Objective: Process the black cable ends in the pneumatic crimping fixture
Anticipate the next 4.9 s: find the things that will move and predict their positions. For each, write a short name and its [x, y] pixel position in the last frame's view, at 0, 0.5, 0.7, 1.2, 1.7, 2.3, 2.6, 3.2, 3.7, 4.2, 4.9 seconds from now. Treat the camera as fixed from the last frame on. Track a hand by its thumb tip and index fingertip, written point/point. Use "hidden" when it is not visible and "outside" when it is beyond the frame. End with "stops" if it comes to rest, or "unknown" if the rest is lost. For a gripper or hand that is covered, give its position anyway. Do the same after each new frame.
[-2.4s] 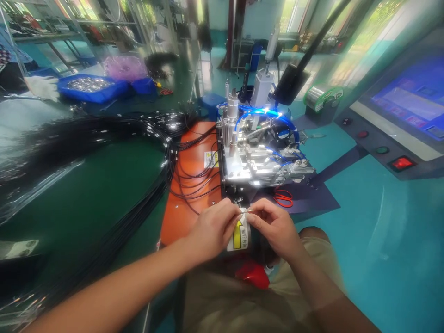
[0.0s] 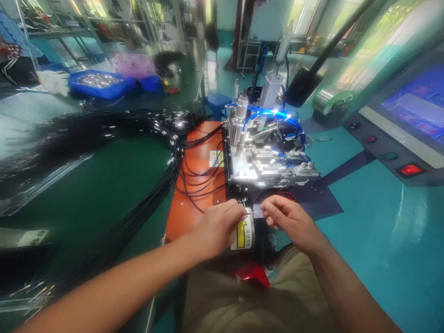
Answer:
black cable: [249, 212] [248, 212] [247, 209] [245, 209] [248, 209] [247, 208] [247, 207] [246, 206] [244, 200] [243, 198] [241, 198]
left hand: [237, 220]/[242, 223] [239, 219]/[244, 220] [240, 216]/[244, 218] [238, 216]/[244, 220] [240, 216]/[245, 219] [236, 215]/[244, 216] [234, 216]/[243, 217] [235, 213]/[242, 216] [234, 208]/[242, 205] [230, 200]/[240, 200] [228, 200]/[237, 200]
right hand: [265, 205]/[261, 212] [251, 214]/[253, 216] [251, 210]/[254, 214] [249, 210]/[253, 215] [251, 209]/[253, 215] [259, 207]/[257, 206] [257, 205]/[255, 211] [255, 206]/[256, 214] [254, 198]/[257, 209] [252, 194]/[253, 204] [251, 194]/[251, 203]

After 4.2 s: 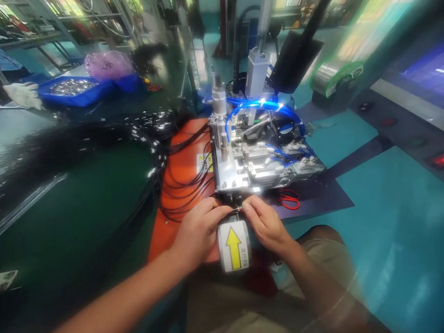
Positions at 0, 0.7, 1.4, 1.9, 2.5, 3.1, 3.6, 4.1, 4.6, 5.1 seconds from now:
right hand: [246, 204]/[248, 216] [244, 204]/[246, 215] [246, 206]/[245, 214] [246, 208]/[244, 215] [245, 207]/[245, 216] [245, 206]/[246, 215] [245, 212]/[243, 219] [243, 212]/[242, 219] [243, 209]/[244, 217] [246, 208]/[240, 202]

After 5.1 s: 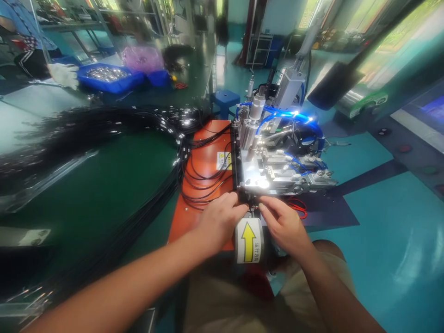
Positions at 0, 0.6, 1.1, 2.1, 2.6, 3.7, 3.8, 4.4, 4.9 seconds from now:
left hand: [239, 213]/[245, 212] [239, 213]/[246, 211] [239, 213]/[246, 212] [240, 214]/[247, 211] [236, 215]/[247, 210] [231, 208]/[238, 212] stops
right hand: [262, 207]/[257, 201] [259, 208]/[258, 212] [258, 203]/[256, 209] [260, 201]/[260, 212] [260, 205]/[259, 213] [258, 205]/[259, 213] [258, 205]/[259, 213] [259, 201]/[264, 216] [258, 202]/[259, 212]

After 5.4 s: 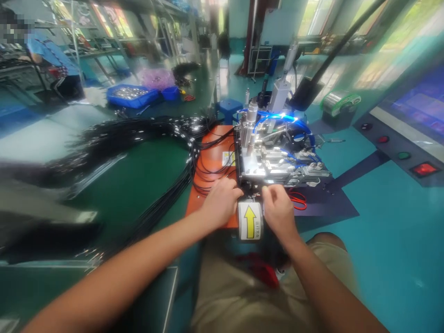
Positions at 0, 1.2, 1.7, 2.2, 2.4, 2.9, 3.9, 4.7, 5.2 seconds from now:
black cable: [244, 194] [188, 171] hidden hidden hidden hidden hidden hidden hidden
black cable: hidden hidden hidden [187, 165] [201, 171] [234, 213] [264, 205] [263, 201] [263, 201]
left hand: [236, 196]/[241, 198] [187, 183]/[181, 179] [175, 177]/[171, 179] [181, 172]/[184, 166] [203, 172]/[200, 170] [229, 201]/[240, 203] [258, 207]/[263, 207] [259, 206]/[260, 207] [259, 206]/[259, 208]
right hand: [265, 190]/[264, 196] [238, 238]/[238, 243] [239, 238]/[236, 242] [239, 236]/[237, 243] [231, 240]/[225, 226] [240, 224]/[236, 216] [268, 206]/[268, 206] [276, 211]/[276, 196] [276, 211]/[273, 197]

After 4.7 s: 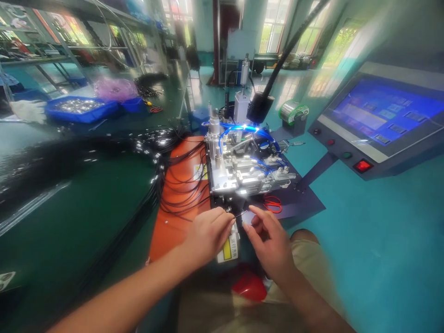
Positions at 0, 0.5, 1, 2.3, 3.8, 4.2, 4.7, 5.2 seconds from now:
black cable: [237, 217] [236, 217] [235, 216] [236, 215] [233, 213] [234, 213] [230, 210] [229, 210]
left hand: [232, 224]/[234, 224] [232, 224]/[234, 226] [232, 223]/[233, 225] [231, 223]/[232, 222] [228, 221]/[229, 225] [230, 223]/[232, 221] [223, 219]/[227, 217] [224, 217]/[225, 217]
right hand: [250, 226]/[249, 210] [250, 227]/[247, 211] [250, 229]/[245, 215] [243, 214]/[241, 219] [236, 211]/[237, 216] [238, 211]/[242, 219] [241, 204]/[242, 213] [237, 205]/[238, 214]

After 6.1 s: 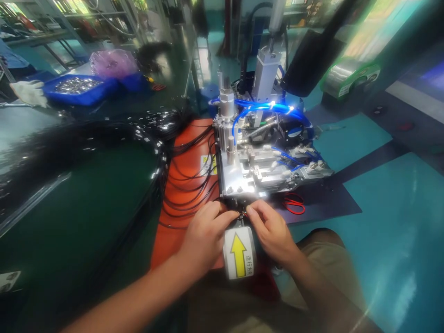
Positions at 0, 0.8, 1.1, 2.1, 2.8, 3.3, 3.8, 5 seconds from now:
right hand: [250, 210]/[250, 219] [250, 208]/[249, 218] [249, 209]/[249, 219] [249, 209]/[249, 219] [249, 209]/[249, 219] [250, 209]/[248, 217] [252, 220]/[248, 224] [253, 215]/[243, 211]

